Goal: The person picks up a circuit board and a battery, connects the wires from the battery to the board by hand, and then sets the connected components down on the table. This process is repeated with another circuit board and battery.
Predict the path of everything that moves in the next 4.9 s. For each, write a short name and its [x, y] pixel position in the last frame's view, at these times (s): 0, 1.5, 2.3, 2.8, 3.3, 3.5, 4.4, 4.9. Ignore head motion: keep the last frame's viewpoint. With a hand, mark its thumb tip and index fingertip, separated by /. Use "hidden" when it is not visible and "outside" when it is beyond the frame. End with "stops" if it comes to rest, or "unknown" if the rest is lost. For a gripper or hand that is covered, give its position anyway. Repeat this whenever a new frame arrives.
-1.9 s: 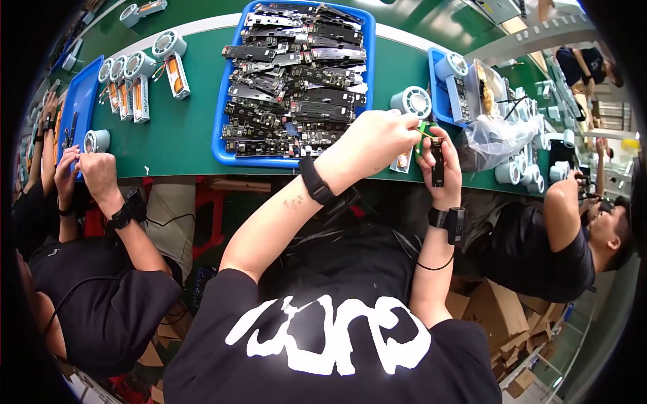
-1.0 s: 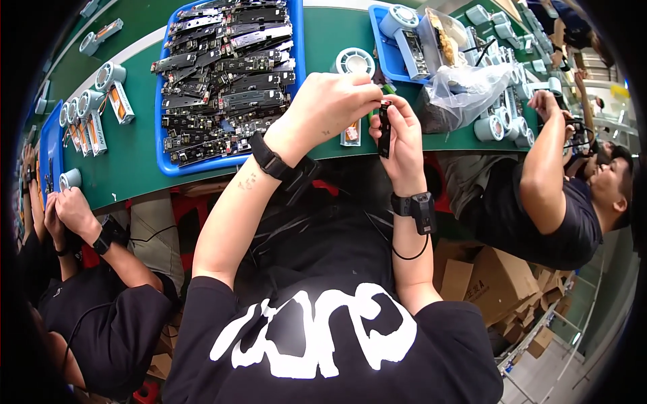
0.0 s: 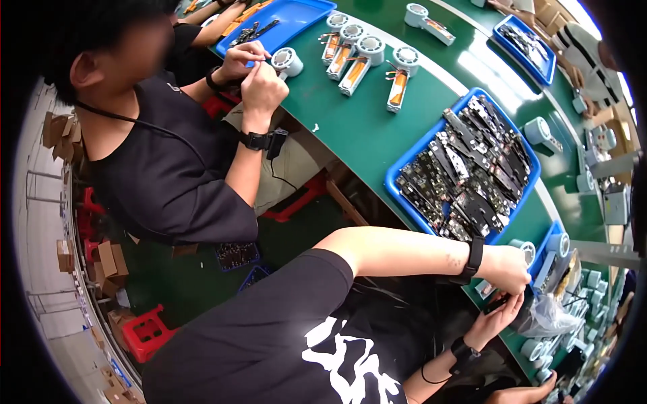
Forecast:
black circuit board: [497, 303] [497, 292] [501, 300] [504, 292] [503, 292] [503, 290] [512, 283] [506, 299]
left hand: [505, 286]/[506, 280] [506, 269]/[512, 268] [507, 283]/[508, 276] [515, 273]/[521, 272] [515, 273]/[521, 271] [513, 270]/[518, 268] [509, 271]/[518, 273] [514, 282]/[513, 278]

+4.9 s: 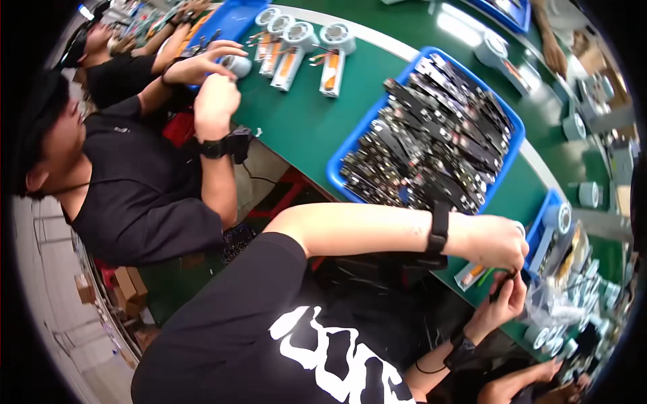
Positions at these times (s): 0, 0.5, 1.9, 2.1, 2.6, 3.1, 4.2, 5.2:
black circuit board: [500, 287] [514, 284] [492, 276] [493, 268] [491, 283] [496, 279] [491, 281] [491, 267]
light blue handheld fan with battery: [475, 271] [475, 271] [502, 249] [504, 246] [507, 248] [505, 244] [508, 246] [499, 236]
left hand: [504, 271]/[503, 266] [519, 267]/[515, 263] [485, 259]/[491, 256] [487, 256]/[493, 255] [493, 265]/[486, 261] [492, 248]/[487, 245] [498, 262]/[493, 258] [482, 260]/[493, 259]
right hand: [511, 280]/[515, 269] [524, 276]/[528, 266] [496, 271]/[504, 258] [493, 269]/[503, 257] [505, 276]/[511, 264] [510, 275]/[516, 265] [505, 276]/[511, 264] [492, 268]/[502, 256]

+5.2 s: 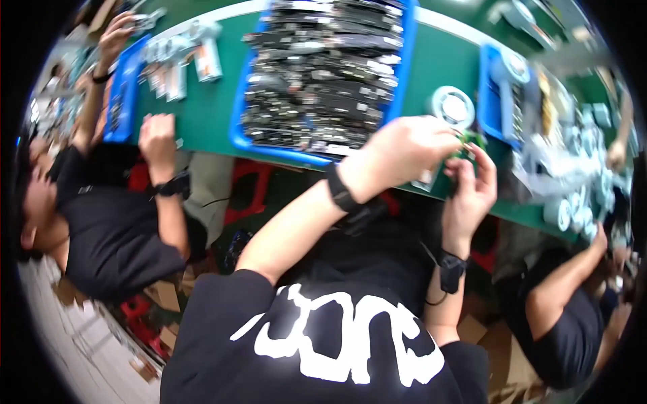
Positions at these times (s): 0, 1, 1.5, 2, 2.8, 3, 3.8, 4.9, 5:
black circuit board: [463, 162] [461, 163] [462, 163] [462, 164] [464, 161] [461, 161] [489, 184] [454, 150] [456, 148]
light blue handheld fan with battery: [448, 121] [451, 130] [453, 128] [455, 130] [450, 141] [449, 141] hidden [440, 139] [444, 139]
left hand: [444, 157]/[455, 149] [452, 154]/[456, 147] [451, 153]/[454, 146] [451, 153]/[456, 146] [450, 152]/[461, 145] [448, 151]/[460, 145] [458, 153]/[458, 142] [437, 141]/[441, 137] [436, 144]/[441, 138]
right hand: [465, 162]/[470, 146] [459, 166]/[463, 149] [460, 165]/[462, 147] [459, 165]/[463, 148] [458, 165]/[464, 147] [457, 165]/[463, 147] [486, 158]/[482, 145] [452, 151]/[457, 142] [453, 149]/[458, 141]

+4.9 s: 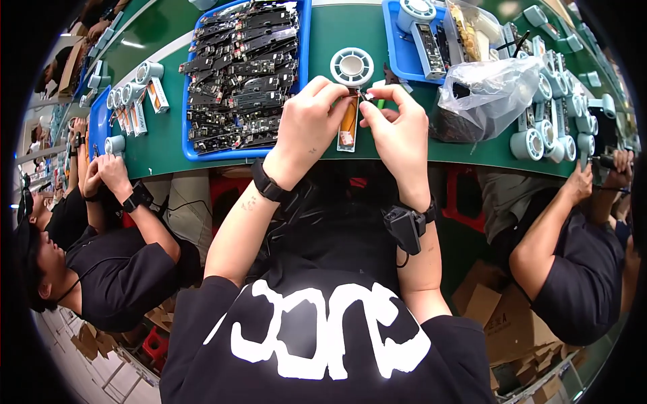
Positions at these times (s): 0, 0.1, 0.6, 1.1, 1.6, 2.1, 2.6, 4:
black circuit board: [366, 102] [367, 99] [372, 98] [366, 106] [378, 100] [395, 106] [384, 100] hidden
light blue handheld fan with battery: [350, 97] [351, 95] [361, 86] [353, 87] [370, 90] [380, 94] [376, 93] [375, 85]
left hand: [347, 100]/[350, 95] [345, 103]/[348, 95] [354, 115]/[355, 100] [346, 144]/[351, 112] [182, 162]/[179, 152] [179, 142]/[178, 136] [187, 144]/[185, 139] [185, 144]/[188, 137]
right hand: [364, 103]/[368, 94] [364, 101]/[368, 92] [368, 102]/[376, 88] [361, 103]/[368, 87] [366, 99]/[384, 86] [380, 96]/[395, 92] [369, 98]/[395, 105] [368, 99]/[392, 85]

